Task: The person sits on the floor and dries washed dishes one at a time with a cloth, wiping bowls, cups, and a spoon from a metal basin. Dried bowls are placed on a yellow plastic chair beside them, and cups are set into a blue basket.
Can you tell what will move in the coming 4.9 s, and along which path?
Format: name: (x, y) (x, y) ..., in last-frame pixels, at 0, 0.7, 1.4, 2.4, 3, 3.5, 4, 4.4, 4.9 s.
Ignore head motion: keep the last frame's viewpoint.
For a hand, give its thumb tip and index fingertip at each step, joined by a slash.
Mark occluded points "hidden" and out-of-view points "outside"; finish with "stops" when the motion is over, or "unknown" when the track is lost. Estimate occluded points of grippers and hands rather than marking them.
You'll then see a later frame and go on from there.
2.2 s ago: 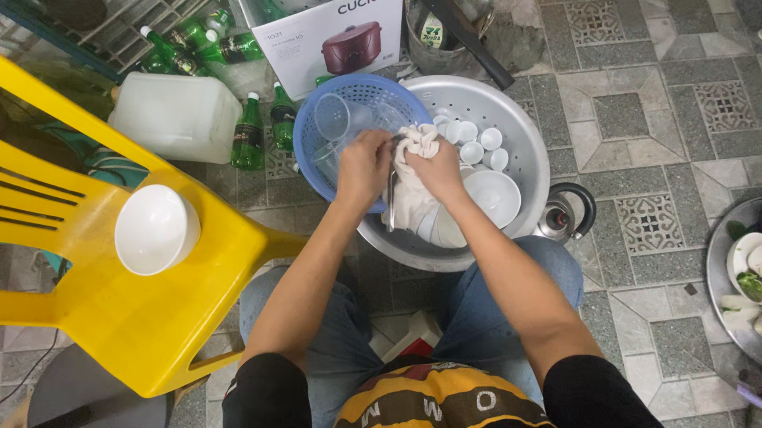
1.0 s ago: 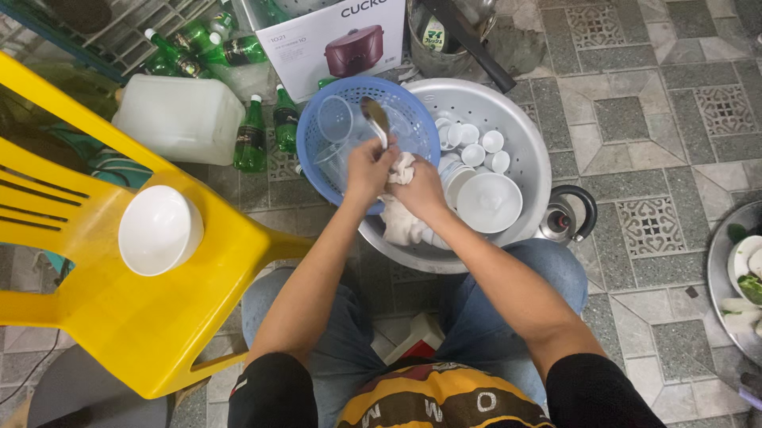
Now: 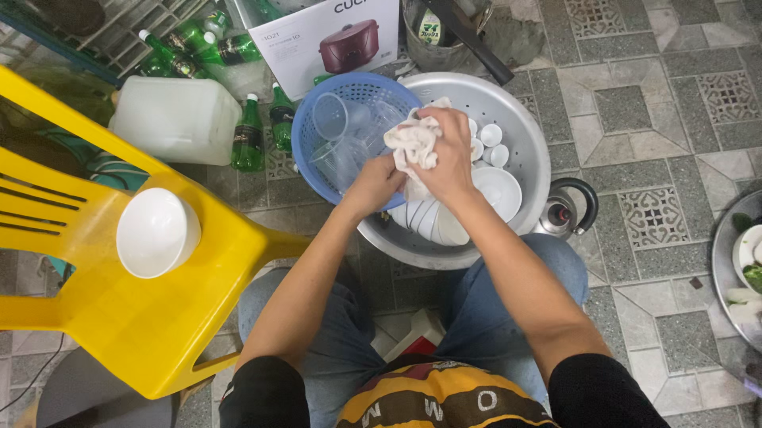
white cloth: (414, 143) (418, 160) (411, 171) (392, 230) (454, 179) (480, 164) (522, 141) (532, 138) (538, 149)
metal spoon: (405, 121) (424, 120) (409, 197) (370, 146) (369, 152) (359, 188) (384, 174) (391, 156) (391, 156)
left hand: (406, 171)/(406, 174) (406, 169)/(400, 162) (389, 135)/(389, 134) (352, 125)/(358, 131) (356, 162)/(352, 163) (341, 177)/(340, 177) (358, 173)/(357, 172) (453, 195)/(455, 169) (468, 180)/(482, 155)
right hand: (406, 156)/(406, 134) (419, 138)/(423, 129) (405, 148)/(408, 144) (381, 197)/(384, 195) (452, 148)/(461, 138) (482, 133)/(489, 124) (536, 109)/(534, 104) (542, 108)/(549, 100) (539, 126)/(552, 112)

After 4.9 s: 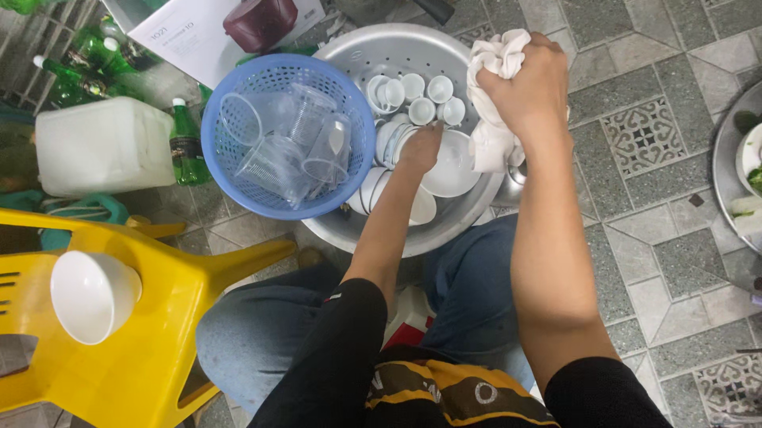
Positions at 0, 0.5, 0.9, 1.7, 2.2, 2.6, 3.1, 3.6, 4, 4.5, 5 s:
white cloth: (492, 101) (489, 100) (493, 95) (495, 26) (360, 118) (357, 144) (378, 112) (352, 121) (338, 126) (320, 149) (314, 152)
large white bowl: (450, 164) (449, 169) (447, 173) (335, 159) (306, 185) (269, 168) (274, 143) (273, 130) (242, 138) (222, 148) (213, 134)
left hand: (435, 142)/(444, 111) (438, 136)/(441, 130) (448, 128)/(452, 122) (328, 153)/(327, 117) (290, 104)/(298, 96) (286, 110)/(280, 89) (317, 116)/(297, 79) (317, 118)/(289, 76) (297, 129)/(261, 79) (285, 129)/(253, 83) (279, 132)/(233, 83)
right hand: (487, 75)/(499, 54) (479, 75)/(490, 51) (492, 69)/(500, 46) outside (346, 126)/(355, 79) (341, 187)/(324, 167) (368, 153)/(346, 134) (354, 157)/(335, 143) (340, 156)/(321, 139) (313, 169)/(297, 149) (310, 167)/(297, 149)

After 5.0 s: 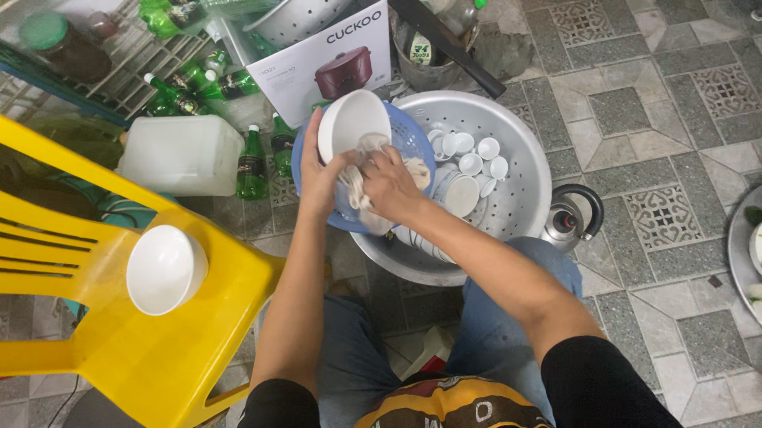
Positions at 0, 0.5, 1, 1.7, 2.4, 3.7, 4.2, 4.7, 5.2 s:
white cloth: (371, 181) (377, 176) (378, 172) (408, 161) (437, 167) (415, 144) (417, 164) (406, 183) (406, 149)
large white bowl: (355, 128) (364, 132) (358, 124) (367, 153) (386, 161) (392, 173) (382, 151) (381, 131) (389, 177)
left hand: (352, 156)/(320, 112) (357, 151)/(334, 113) (359, 152)/(327, 113) (351, 144)/(344, 124) (376, 148)/(365, 134) (385, 168)/(377, 135) (374, 160)/(358, 120) (367, 152)/(344, 113) (370, 162)/(375, 138)
right hand: (365, 194)/(358, 176) (371, 193)/(361, 175) (374, 191)/(365, 170) (400, 183)/(386, 172) (386, 180)/(384, 160) (398, 137)/(412, 121) (402, 126)/(410, 119) (400, 138)/(403, 130) (408, 163)/(404, 136)

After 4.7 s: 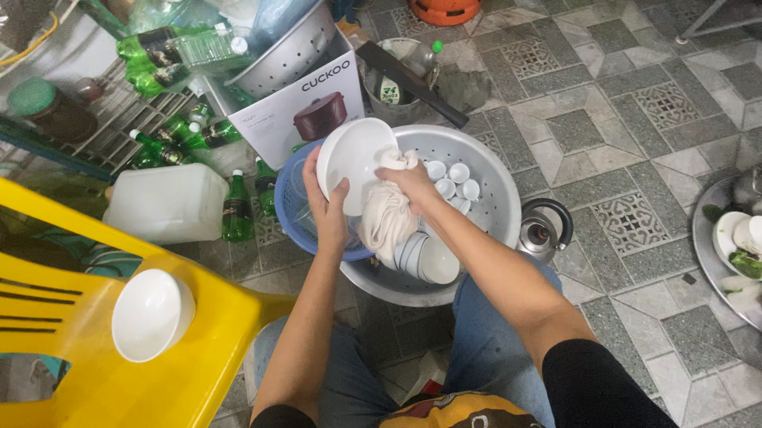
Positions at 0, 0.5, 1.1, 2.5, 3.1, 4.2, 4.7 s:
white cloth: (387, 212) (383, 180) (380, 207) (393, 195) (377, 220) (388, 201) (408, 152)
large white bowl: (357, 165) (370, 207) (349, 167) (354, 181) (349, 167) (340, 177) (353, 186)
left hand: (346, 185)/(321, 151) (350, 195)/(354, 172) (330, 177)/(313, 153) (328, 172)/(320, 159) (322, 170)/(311, 161) (306, 169)/(303, 165) (337, 180)/(335, 171)
right hand: (377, 170)/(379, 163) (386, 193)/(379, 168) (376, 168)/(378, 160) (380, 163)/(390, 152) (371, 181)/(371, 171) (376, 177)/(379, 160) (396, 146)/(408, 126)

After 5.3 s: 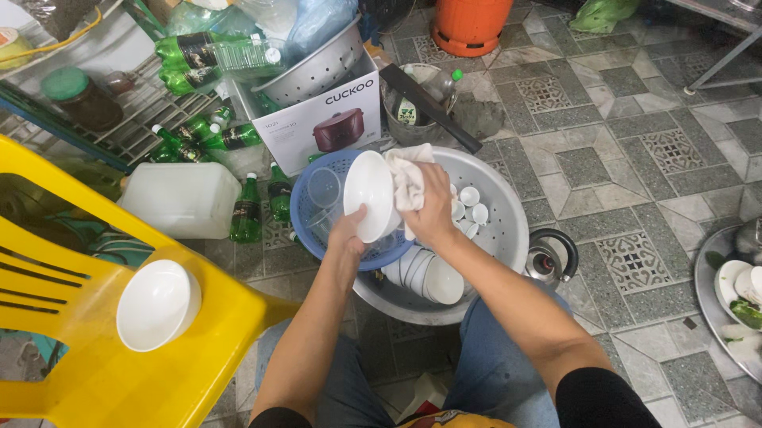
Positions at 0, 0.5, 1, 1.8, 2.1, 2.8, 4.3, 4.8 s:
white cloth: (408, 181) (381, 182) (422, 185) (406, 249) (408, 258) (386, 252) (404, 226) (387, 208)
large white bowl: (371, 196) (357, 186) (390, 199) (392, 204) (395, 205) (361, 186) (372, 188) (331, 181)
left hand: (368, 195)/(373, 188) (367, 198)/(368, 183) (382, 205)/(381, 190) (370, 195)/(363, 177) (371, 193)/(368, 177) (327, 176)/(319, 163) (349, 183)/(346, 169) (328, 183)/(333, 173)
right hand: (396, 192)/(402, 163) (371, 218)/(370, 182) (415, 173)/(418, 153) (420, 170)/(395, 173) (410, 176)/(384, 179) (394, 184)/(369, 187) (413, 170)/(402, 171) (385, 210)/(379, 187)

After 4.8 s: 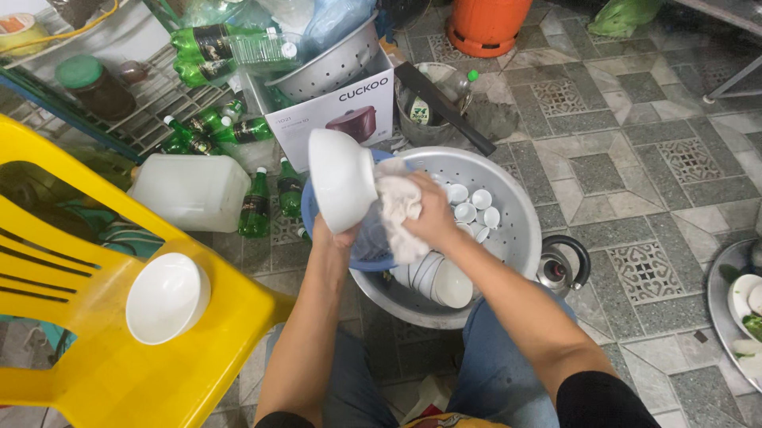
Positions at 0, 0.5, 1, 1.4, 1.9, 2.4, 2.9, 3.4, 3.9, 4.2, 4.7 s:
white cloth: (399, 208) (400, 198) (413, 189) (425, 196) (427, 196) (386, 257) (396, 247) (431, 195) (418, 204) (385, 233) (430, 199)
large white bowl: (342, 178) (346, 187) (364, 190) (341, 182) (367, 199) (360, 185) (349, 176) (387, 210) (378, 196) (358, 182) (384, 191)
left hand: (338, 181)/(344, 171) (347, 180)/(365, 173) (359, 191)/(373, 182) (338, 183)/(348, 175) (361, 191)/(375, 181) (340, 181)/(335, 165) (314, 175)/(305, 161) (353, 187)/(363, 165) (342, 177)/(345, 157) (316, 173)/(314, 156) (349, 195)/(345, 172)
right hand: (396, 211)/(392, 187) (387, 222)/(396, 184) (403, 203)/(412, 169) (416, 212)/(413, 176) (417, 190)/(418, 163) (402, 197)/(389, 192) (410, 195)/(402, 192) (428, 186)/(431, 158) (419, 167)/(423, 165) (399, 188)/(397, 188) (423, 183)/(429, 164)

